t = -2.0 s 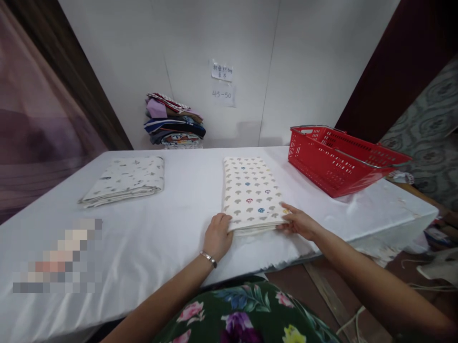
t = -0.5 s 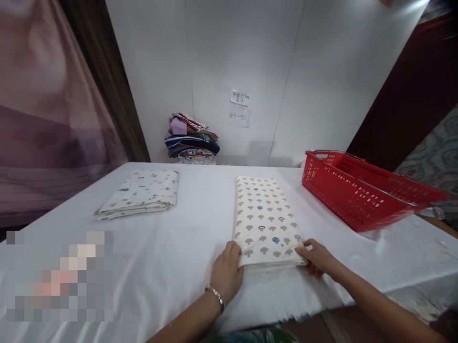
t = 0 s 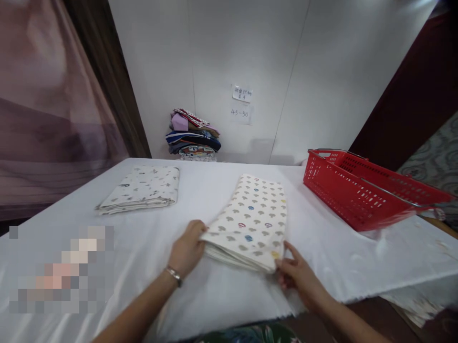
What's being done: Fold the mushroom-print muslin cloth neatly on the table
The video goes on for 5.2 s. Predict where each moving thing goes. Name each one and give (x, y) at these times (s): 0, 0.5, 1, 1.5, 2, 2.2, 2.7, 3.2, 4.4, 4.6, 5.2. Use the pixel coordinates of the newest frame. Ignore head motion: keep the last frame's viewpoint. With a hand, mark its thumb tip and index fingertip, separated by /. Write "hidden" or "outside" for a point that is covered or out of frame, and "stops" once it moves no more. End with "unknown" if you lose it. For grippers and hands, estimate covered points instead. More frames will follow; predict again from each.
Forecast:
white mushroom-print muslin cloth: (254, 219) (233, 223) (231, 223) (239, 213) (238, 226) (235, 228) (231, 230) (235, 228) stops
left hand: (198, 241)/(206, 232) (177, 271)/(194, 251) (189, 275)/(211, 267) (172, 235)/(174, 218) (185, 206)/(184, 206) (186, 208)/(180, 206) (191, 205)/(183, 200) (190, 206)/(187, 204) (205, 200)/(204, 201) (203, 202)/(202, 202) (202, 199)/(203, 196)
right hand: (277, 261)/(283, 245) (296, 216)/(292, 203) (282, 207)/(273, 201) (302, 192)/(296, 185) (280, 186)/(279, 177) (275, 192)/(275, 189) (272, 195)/(273, 198) (276, 194)/(278, 196) (247, 196)/(244, 196) stops

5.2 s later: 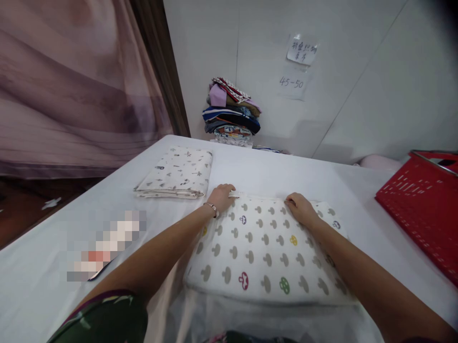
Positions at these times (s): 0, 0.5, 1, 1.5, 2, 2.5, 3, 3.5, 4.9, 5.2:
white mushroom-print muslin cloth: (270, 241) (269, 243) (269, 241) (269, 250) (268, 243) stops
left hand: (234, 198)/(235, 192) (238, 195)/(236, 198) (235, 200)/(228, 200) (237, 229)/(234, 225) (233, 196)/(226, 199) (230, 198)/(225, 201) (227, 201)/(223, 197) (227, 202)/(220, 199) (227, 196)/(220, 202) (226, 197)/(219, 202)
right hand: (287, 202)/(285, 202) (292, 202)/(288, 204) (288, 206)/(285, 207) (296, 212)/(290, 212) (292, 202)/(287, 199) (309, 203)/(309, 207) (311, 206)/(311, 209) (320, 207)/(324, 203) (326, 202)/(325, 203) (307, 205)/(302, 203)

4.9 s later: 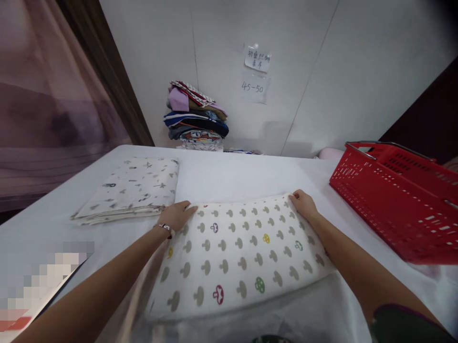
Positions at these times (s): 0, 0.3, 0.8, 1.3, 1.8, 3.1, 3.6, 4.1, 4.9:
white mushroom-print muslin cloth: (244, 247) (244, 247) (244, 247) (244, 247) (244, 246) (244, 248) (259, 310) (263, 331) (238, 239)
left hand: (196, 207)/(189, 214) (196, 207)/(189, 214) (197, 207)/(190, 214) (200, 209)/(192, 211) (199, 201)/(191, 212) (198, 212)/(189, 212) (133, 245)/(130, 228) (174, 206)/(167, 203) (199, 203)/(197, 198)
right hand: (292, 195)/(292, 196) (276, 201)/(272, 200) (273, 197)/(272, 199) (273, 198)/(271, 200) (272, 200)/(270, 200) (282, 205)/(282, 201) (359, 218)/(349, 208) (314, 222)/(313, 217) (274, 200)/(274, 194)

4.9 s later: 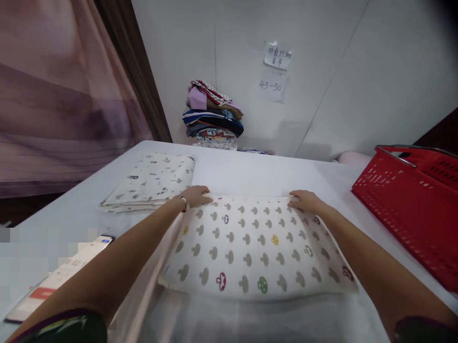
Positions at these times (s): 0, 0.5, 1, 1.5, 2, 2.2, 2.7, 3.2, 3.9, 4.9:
white mushroom-print muslin cloth: (250, 241) (250, 241) (252, 238) (253, 247) (256, 250) (256, 260) (254, 264) (254, 256) (250, 251) (250, 246)
left hand: (213, 200)/(210, 195) (242, 202)/(241, 202) (239, 196)/(240, 197) (209, 240)/(213, 231) (181, 245)/(179, 240) (165, 280)/(170, 276) (174, 282)/(164, 293) (182, 250)/(176, 260) (179, 252)/(175, 258) (179, 245)/(172, 255)
right hand: (289, 204)/(288, 197) (270, 202)/(269, 204) (270, 198)/(268, 200) (261, 216)/(258, 205) (220, 240)/(221, 220) (221, 240)/(222, 220) (204, 260)/(207, 236) (205, 227)/(209, 208) (183, 228)/(191, 209) (231, 199)/(228, 199)

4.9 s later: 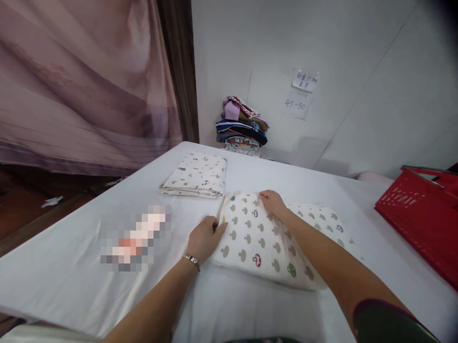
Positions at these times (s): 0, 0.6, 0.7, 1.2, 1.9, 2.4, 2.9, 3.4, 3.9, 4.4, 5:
left hand: (224, 224)/(217, 231) (221, 223)/(217, 230) (221, 223)/(217, 230) (223, 221)/(214, 231) (226, 224)/(222, 220) (226, 228)/(223, 216) (225, 225)/(220, 216) (227, 228)/(223, 219) (227, 228)/(221, 219) (227, 228)/(219, 218) (222, 235)/(215, 228)
right hand: (261, 196)/(257, 196) (258, 194)/(257, 196) (257, 195)/(256, 196) (254, 195)/(252, 198) (249, 195)/(249, 198) (250, 193)/(250, 195) (250, 191)/(247, 195) (250, 191)/(249, 196) (247, 193)/(247, 198) (240, 194)/(244, 199) (239, 195)/(242, 196)

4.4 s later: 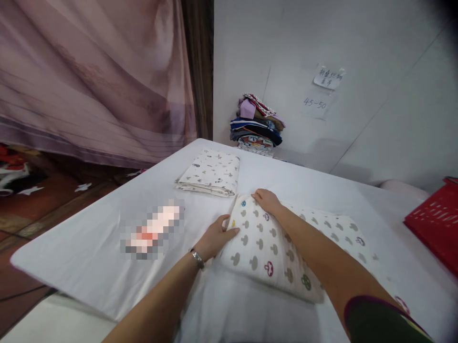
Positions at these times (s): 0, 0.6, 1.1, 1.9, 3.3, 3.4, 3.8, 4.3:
white mushroom-print muslin cloth: (296, 244) (294, 243) (293, 241) (286, 240) (289, 243) stops
left hand: (239, 229)/(230, 217) (234, 235)/(226, 226) (265, 213)/(263, 202) (267, 197)/(265, 196) (273, 204)/(275, 202) (275, 201)/(273, 202) (272, 198)/(270, 198) (278, 202)/(275, 203)
right hand: (253, 194)/(255, 199) (251, 196)/(253, 196) (281, 207)/(277, 200) (295, 203)/(293, 205) (295, 207)/(294, 211) (294, 207)/(292, 209) (293, 203)/(292, 206) (294, 205)/(289, 201)

